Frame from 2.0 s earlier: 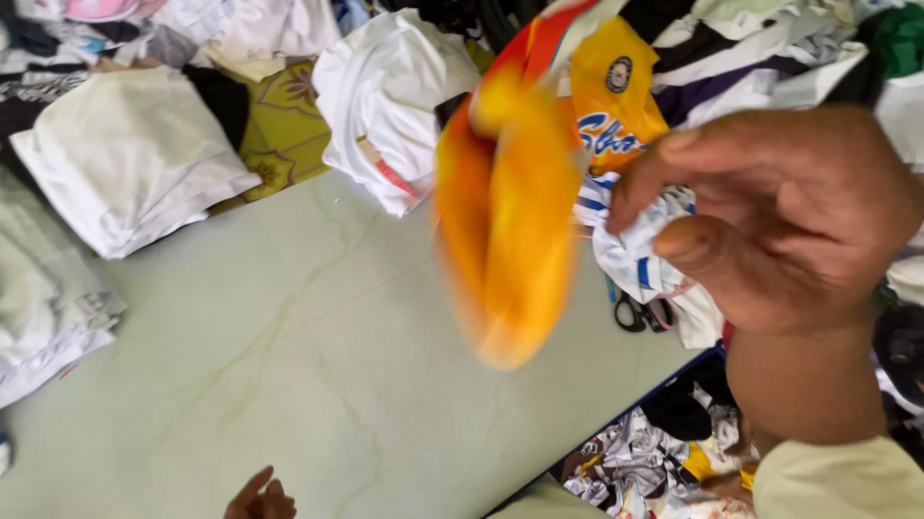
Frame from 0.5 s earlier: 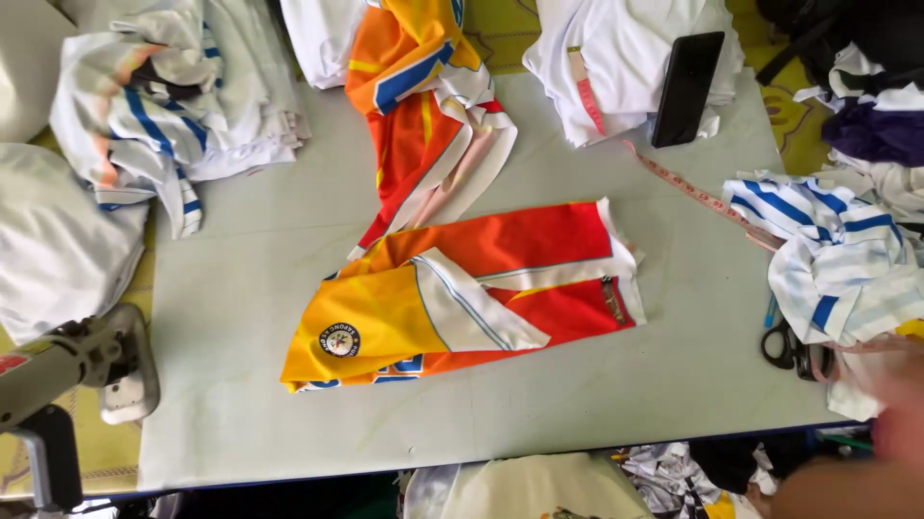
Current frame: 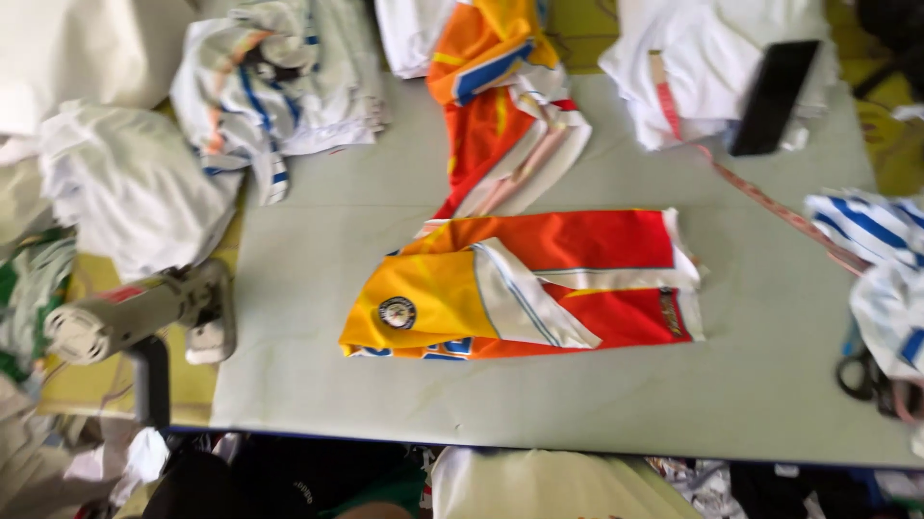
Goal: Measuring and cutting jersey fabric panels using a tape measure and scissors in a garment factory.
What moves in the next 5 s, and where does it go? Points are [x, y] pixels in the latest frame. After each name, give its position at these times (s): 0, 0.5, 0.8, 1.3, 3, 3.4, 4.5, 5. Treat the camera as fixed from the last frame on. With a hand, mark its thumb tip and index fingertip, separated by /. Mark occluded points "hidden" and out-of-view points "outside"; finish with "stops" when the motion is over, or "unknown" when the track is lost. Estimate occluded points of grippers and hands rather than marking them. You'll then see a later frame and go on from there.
yellow-orange jersey panel numbered 05: [520, 285] [520, 285] [525, 292] [545, 292] [564, 250] [534, 310] [529, 121] [501, 272]
red-orange jersey panel with yellow stripes: [498, 101] [498, 101] [501, 102] [473, 84] stops

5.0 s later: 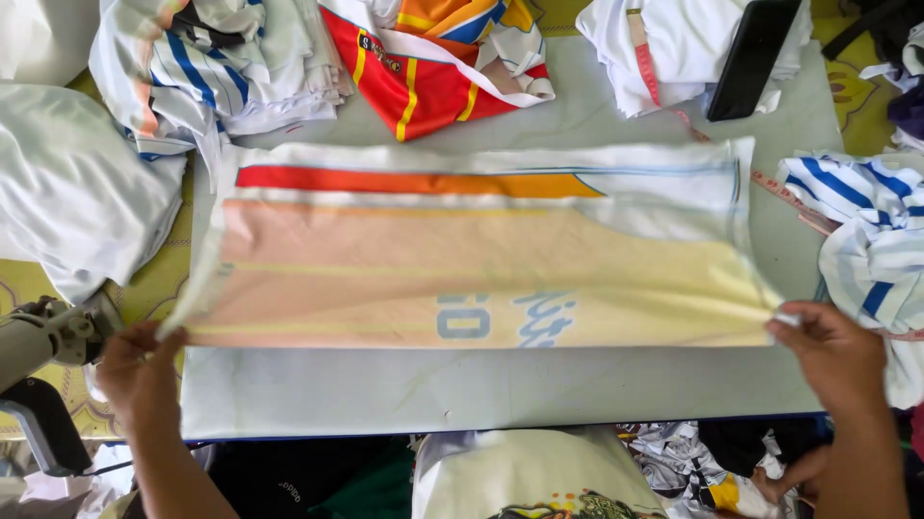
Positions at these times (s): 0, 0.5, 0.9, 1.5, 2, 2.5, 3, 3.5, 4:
yellow-orange jersey panel numbered 05: [484, 259] [465, 312] [463, 312] [466, 302] [458, 301] [500, 301] [503, 302] [503, 304] [447, 290]
left hand: [184, 334]/[161, 334] [223, 317]/[216, 312] [234, 260]/[225, 264] [208, 239]/[205, 245] [239, 236]/[232, 232] [250, 267]/[263, 252] [243, 226]/[238, 224] [237, 244]/[248, 232] [291, 231]/[248, 218]
right hand: [769, 331]/[777, 313] [751, 303]/[753, 296] [742, 244]/[738, 246] [747, 216]/[747, 220] [727, 210]/[723, 209] [745, 221]/[744, 216] [751, 223]/[749, 223] [747, 219]/[749, 221] [734, 219]/[738, 208]

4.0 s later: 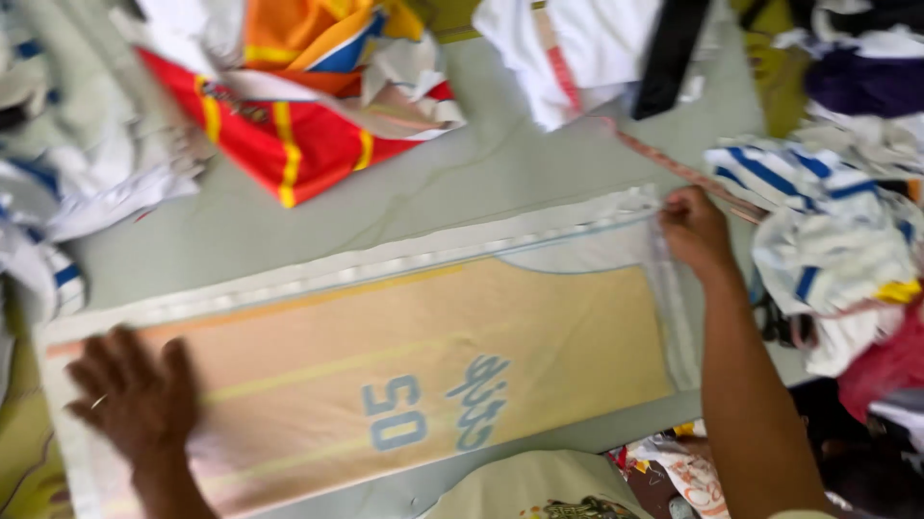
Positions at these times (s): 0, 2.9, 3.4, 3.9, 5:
pink tape measure: [844, 307] [844, 307] [828, 322] [846, 312] [676, 444]
blue pen: hidden [713, 234] [810, 274] [899, 311] [764, 472]
right hand: [665, 217]/[668, 205] [704, 247]/[696, 236] [830, 322]/[832, 316] [858, 323]/[849, 323] [748, 479]/[752, 471]

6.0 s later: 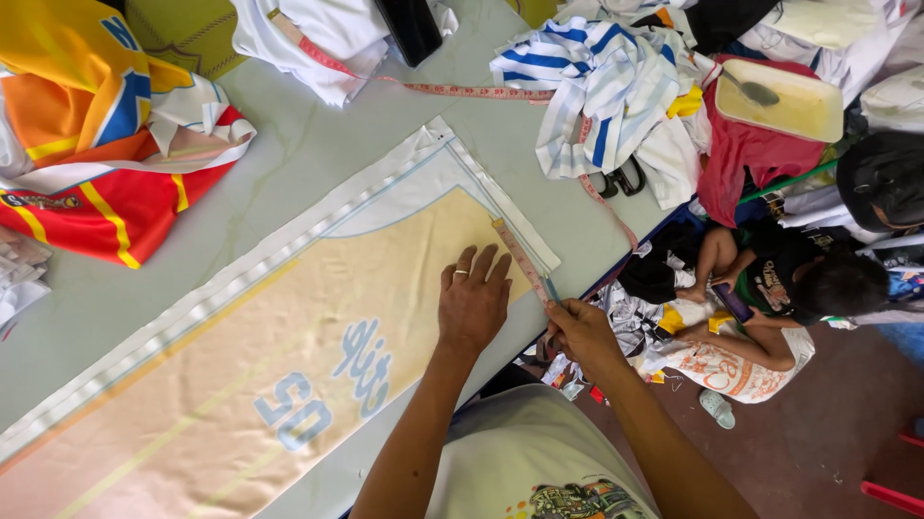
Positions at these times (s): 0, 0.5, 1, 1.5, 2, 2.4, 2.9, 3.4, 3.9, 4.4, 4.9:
pink tape measure: [534, 277] [537, 282] [538, 284] [536, 285] [536, 285] [536, 285] [529, 268] [500, 263] [509, 255] [506, 257] [505, 262]
blue pen: [552, 291] [563, 296] [599, 254] [554, 230] [552, 230] [569, 261] [573, 271] [541, 248] [552, 224] [548, 228] [518, 338]
left hand: [505, 282]/[507, 258] [507, 278]/[509, 258] [508, 278]/[511, 260] [507, 279]/[512, 260] [507, 278]/[512, 259] [507, 278]/[512, 260] [503, 270]/[502, 267] [455, 267]/[442, 258] [463, 289]/[447, 255] [465, 298]/[447, 255] [468, 298]/[448, 256]
right hand: [552, 303]/[547, 319] [560, 310]/[562, 314] [596, 244]/[580, 225] [527, 229]/[519, 223] [528, 230]/[519, 224] [554, 238]/[548, 226] [555, 271]/[549, 261] [518, 249]/[511, 244] [534, 232]/[532, 221] [531, 234]/[527, 225] [496, 337]/[487, 330]

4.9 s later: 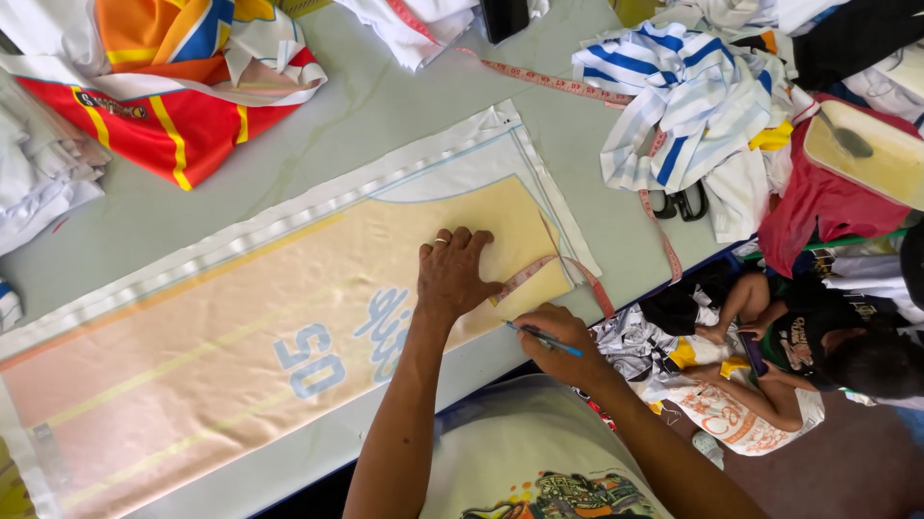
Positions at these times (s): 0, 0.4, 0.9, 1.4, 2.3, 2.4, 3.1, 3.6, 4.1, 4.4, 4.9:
yellow-orange jersey panel numbered 05: [296, 310] [296, 310] [296, 310] [296, 310] [296, 310] [296, 310] [296, 310] [296, 310] [296, 310] [296, 310] [316, 289]
pink tape measure: [546, 261] [546, 260] [555, 260] [569, 230] [597, 173] stops
blue pen: [549, 340] [544, 342] [601, 290] hidden hidden hidden [591, 70] stops
black scissors: [679, 200] [679, 200] [679, 200] [679, 200] [679, 200] [679, 200] [639, 316] [503, 408] [497, 387] [496, 389] [492, 362]
white fabric with blue stripes: [679, 98] [679, 98] [679, 98] [679, 98] [719, 93] [701, 91] [617, 167] stops
left hand: [501, 289]/[489, 243] [500, 290]/[489, 242] [503, 292]/[490, 244] [518, 272]/[486, 246] [511, 275]/[492, 246] [510, 275]/[492, 246] [500, 233]/[507, 200] [498, 231]/[506, 196] [496, 230]/[503, 194] [497, 230]/[505, 195] [492, 230]/[494, 193]
right hand: [523, 335]/[516, 326] [519, 335]/[510, 331] [588, 289]/[598, 268] unknown

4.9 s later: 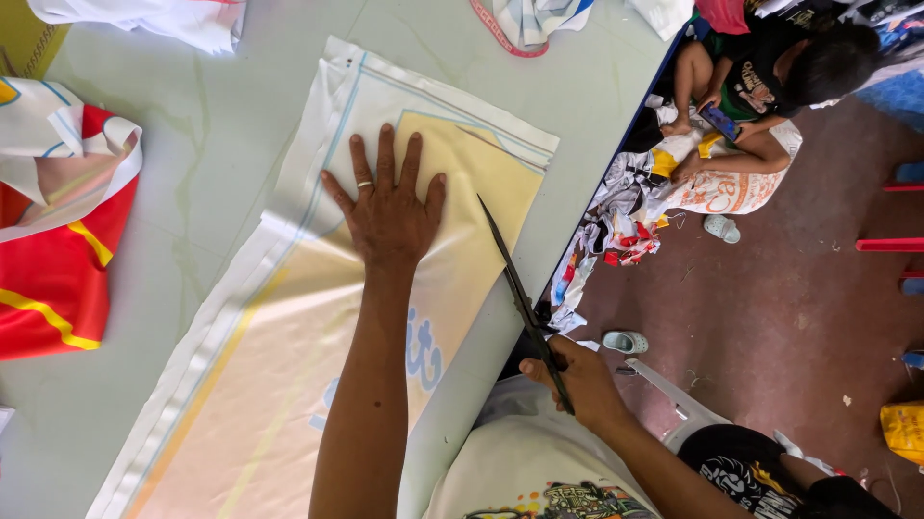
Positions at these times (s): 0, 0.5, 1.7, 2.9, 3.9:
yellow-orange jersey panel numbered 05: [310, 332] [318, 340] [316, 348] [316, 347] [340, 343]
black scissors: [525, 306] [507, 284] [473, 229] [693, 221] [646, 148]
small pale yellow fabric piece: hidden hidden [501, 171] [617, 202] hidden
left hand: [439, 173]/[416, 132] [433, 186]/[398, 151] [429, 186]/[394, 155] [452, 177]/[439, 129] [543, 228]/[531, 221]
right hand: [522, 364]/[553, 374] [489, 331]/[510, 355] [460, 265]/[484, 299] [658, 280]/[661, 282] [686, 169]/[693, 170]

